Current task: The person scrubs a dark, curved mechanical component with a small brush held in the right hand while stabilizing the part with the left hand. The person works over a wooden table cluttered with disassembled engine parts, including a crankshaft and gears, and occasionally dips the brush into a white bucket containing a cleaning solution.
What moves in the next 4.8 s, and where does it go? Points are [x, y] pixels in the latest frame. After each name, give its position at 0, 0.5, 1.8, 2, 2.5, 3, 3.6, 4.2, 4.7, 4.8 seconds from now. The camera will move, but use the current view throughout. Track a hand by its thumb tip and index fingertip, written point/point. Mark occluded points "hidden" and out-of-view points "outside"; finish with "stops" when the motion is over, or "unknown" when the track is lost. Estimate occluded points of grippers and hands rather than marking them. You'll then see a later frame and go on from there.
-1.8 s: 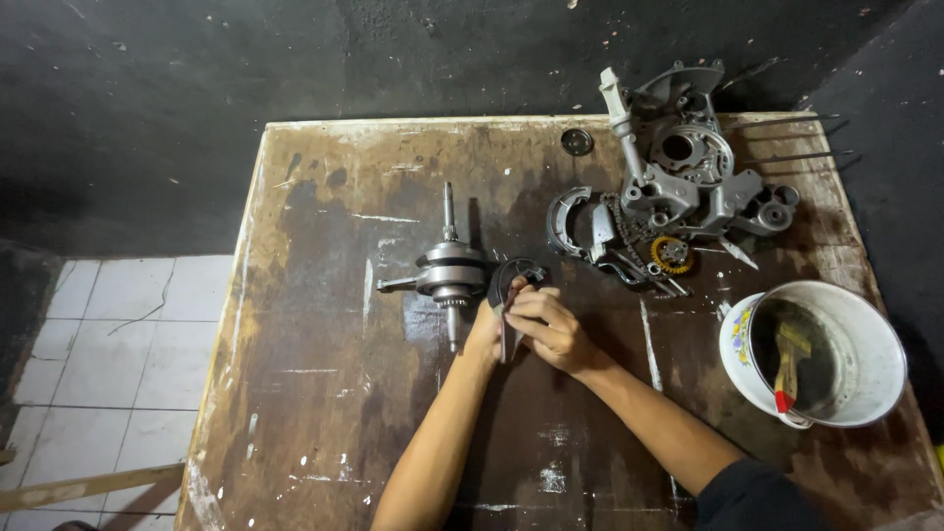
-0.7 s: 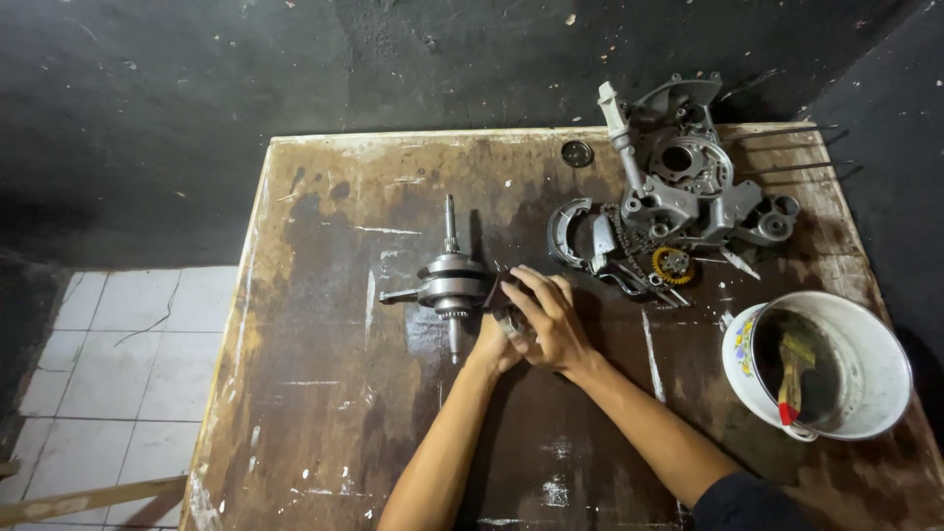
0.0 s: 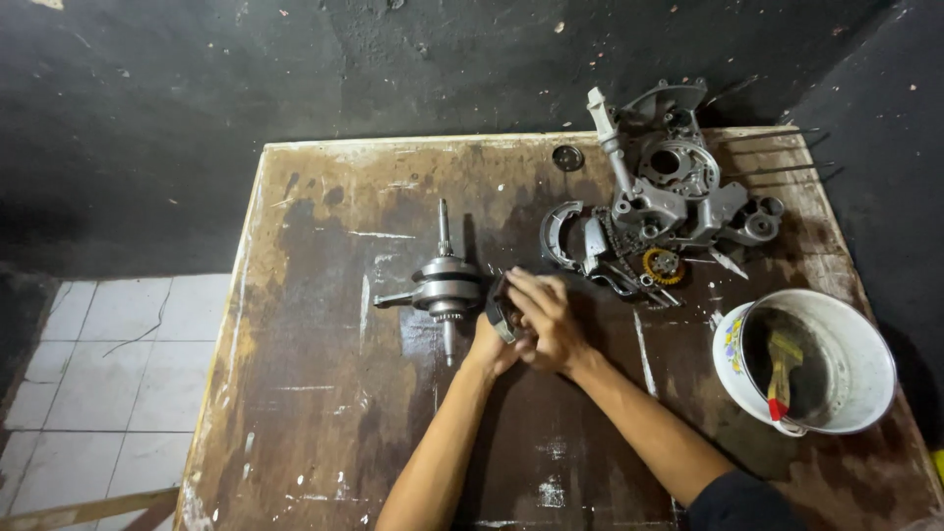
small reddish-brown scrubbing pad: [507, 285] [517, 283] [511, 283] [515, 285] [508, 290] [499, 287] [543, 304] [518, 292] [520, 288] [524, 286]
right hand: [519, 342]/[510, 288] [517, 316]/[521, 278] [520, 335]/[511, 282] [520, 323]/[520, 273] [527, 328]/[516, 291] [524, 332]/[509, 286] [534, 308]/[529, 286] [515, 304]/[509, 281] [519, 302]/[515, 280] [524, 296]/[519, 276]

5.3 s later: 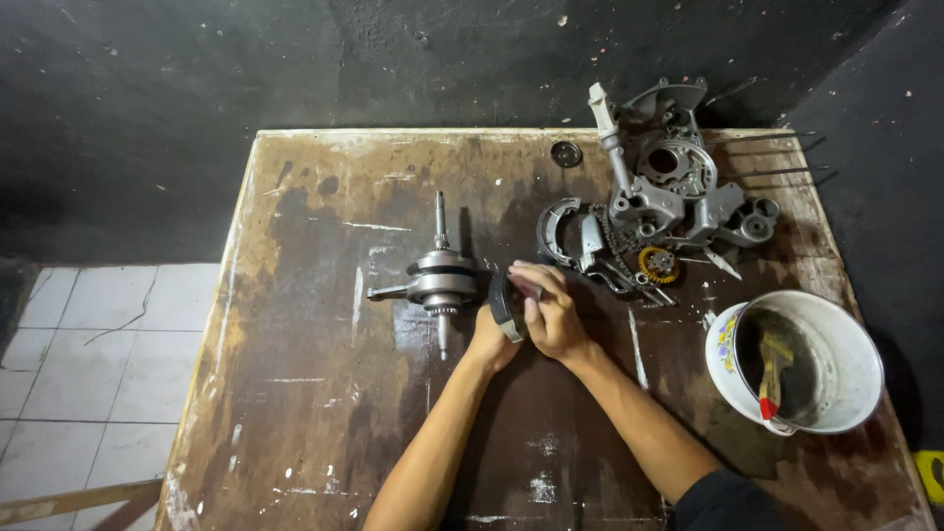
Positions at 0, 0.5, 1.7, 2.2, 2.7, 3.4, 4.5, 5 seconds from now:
small reddish-brown scrubbing pad: [527, 286] [520, 278] [529, 276] [531, 273] [499, 292] [512, 316] [500, 335] [493, 314]
left hand: [518, 296]/[526, 289] [514, 291]/[523, 290] [514, 293]/[519, 295] [510, 293]/[510, 301] [511, 294]/[525, 285] [509, 298]/[520, 296] [506, 295]/[512, 296] [509, 304]/[520, 300]
right hand: [525, 299]/[514, 280] [526, 292]/[518, 275] [528, 288]/[522, 269] [538, 279]/[525, 272] [516, 321]/[498, 295] [518, 326]/[504, 311] [521, 334]/[503, 322] [503, 360]/[495, 303]

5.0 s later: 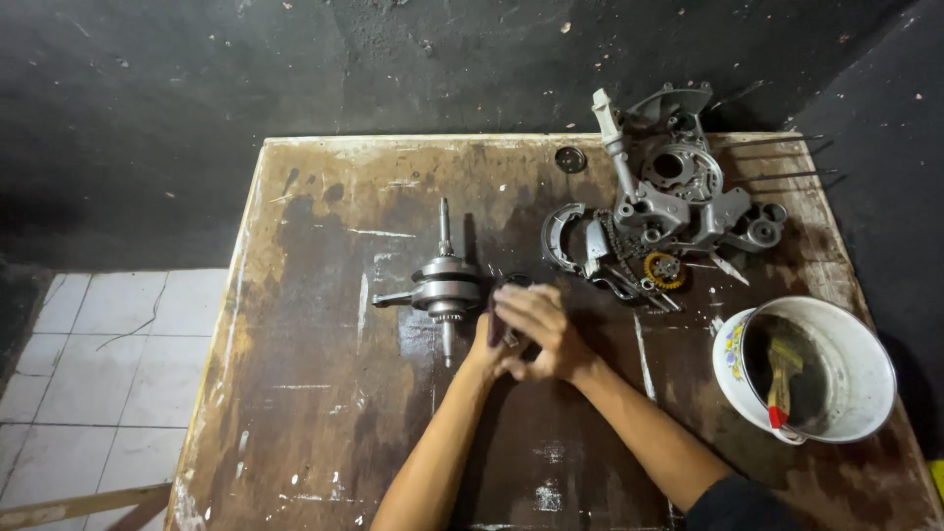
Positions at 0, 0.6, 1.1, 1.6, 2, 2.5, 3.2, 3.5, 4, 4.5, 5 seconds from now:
dark curved brake shoe: [507, 288] [511, 285] [498, 305] [502, 295] [501, 304] [503, 297] [504, 293] [506, 291] [506, 289] [505, 291] [515, 291]
small reddish-brown scrubbing pad: [496, 319] [497, 328] [497, 294] [516, 282] [504, 293] [525, 283] [521, 284] [534, 290] [531, 286] [532, 286] [549, 281]
right hand: [506, 364]/[498, 307] [497, 359]/[498, 323] [506, 331]/[510, 294] [516, 330]/[517, 277] [522, 341]/[511, 292] [529, 310]/[526, 280] [530, 313]/[524, 282] [530, 301]/[537, 282] [532, 297]/[533, 269] [542, 299]/[537, 278] [548, 280]/[544, 267]

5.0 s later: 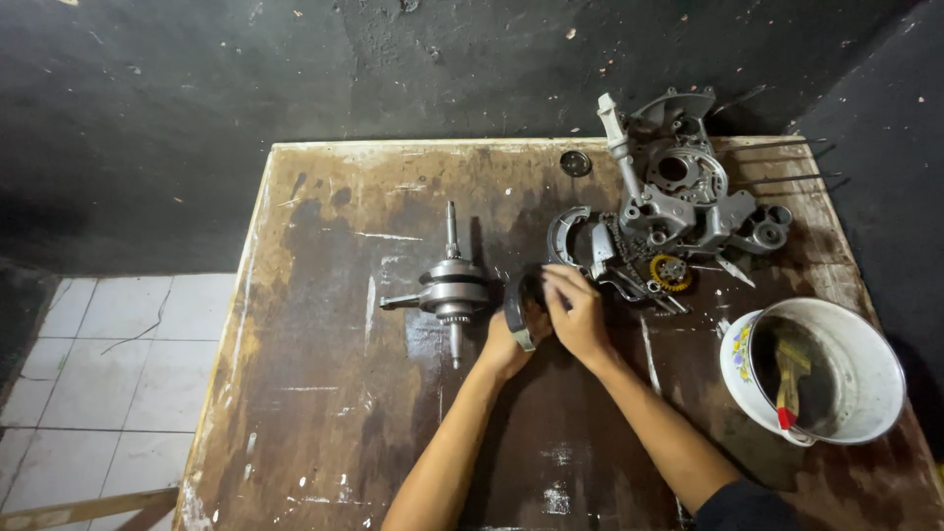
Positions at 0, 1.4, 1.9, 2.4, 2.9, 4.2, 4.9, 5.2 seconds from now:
dark curved brake shoe: [516, 295] [517, 297] [517, 298] [515, 300] [507, 298] [505, 306] stops
small reddish-brown scrubbing pad: [550, 285] [548, 281] [553, 279] [541, 289] [535, 288] [519, 298] [509, 296] [502, 301]
right hand: [549, 284]/[544, 271] [551, 284]/[541, 268] [559, 289]/[557, 266] [549, 300]/[544, 282] [554, 296]/[539, 276] [538, 298]/[518, 288] [523, 315]/[510, 290] [524, 330]/[507, 306]

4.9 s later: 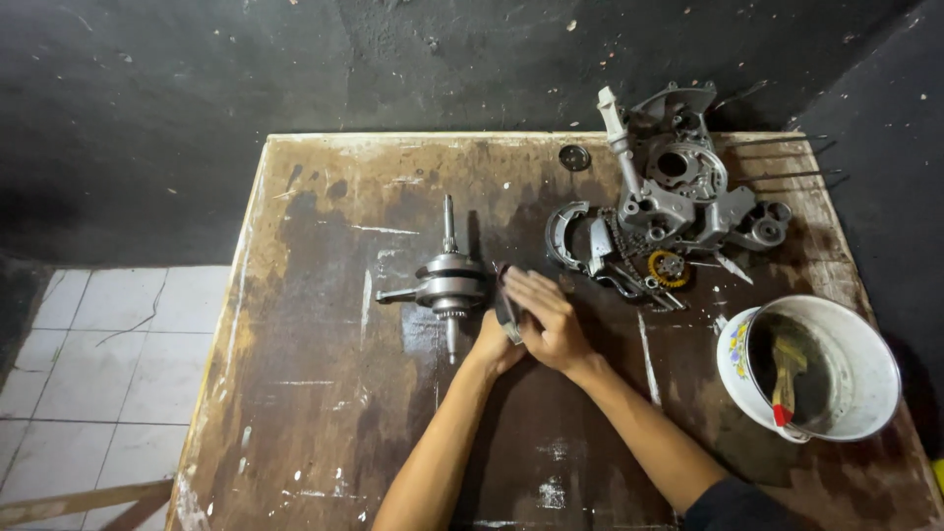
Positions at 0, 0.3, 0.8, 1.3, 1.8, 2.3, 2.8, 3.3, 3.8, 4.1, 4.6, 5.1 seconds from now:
small reddish-brown scrubbing pad: [506, 292] [499, 297] [504, 310] [504, 304] [513, 296] [508, 296] [531, 275] [521, 282] [536, 284] [540, 284] stops
right hand: [520, 311]/[507, 286] [521, 326]/[504, 302] [521, 335]/[504, 308] [502, 345]/[508, 301] [519, 310]/[508, 285] [514, 312]/[504, 281] [533, 285]/[524, 268] [525, 296]/[518, 279] [542, 293]/[533, 280] [545, 293]/[539, 280] stops

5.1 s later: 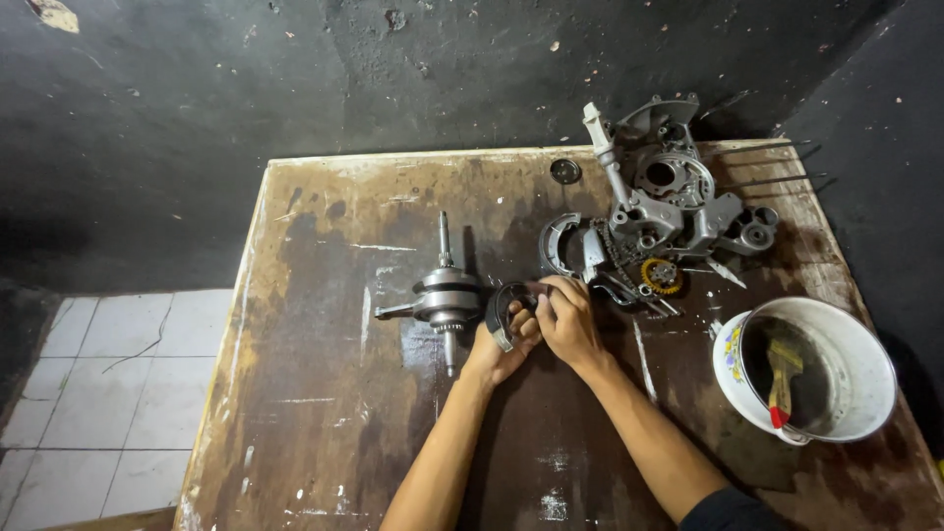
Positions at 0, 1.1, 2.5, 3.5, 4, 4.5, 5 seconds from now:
dark curved brake shoe: [499, 302] [515, 292] [539, 296] [531, 310] [504, 319] [513, 325] [517, 330]
small reddish-brown scrubbing pad: [537, 289] [843, 292] outside [940, 351] [790, 346] [661, 341] [548, 337]
left hand: [512, 301]/[512, 310] [523, 299]/[524, 301] [543, 302]/[543, 311] [538, 319]/[536, 328] [512, 327]/[512, 333] [523, 326]/[524, 334] [531, 326]/[543, 330]
right hand: [542, 296]/[538, 288] [824, 306]/[841, 309] outside [920, 369]/outside unknown

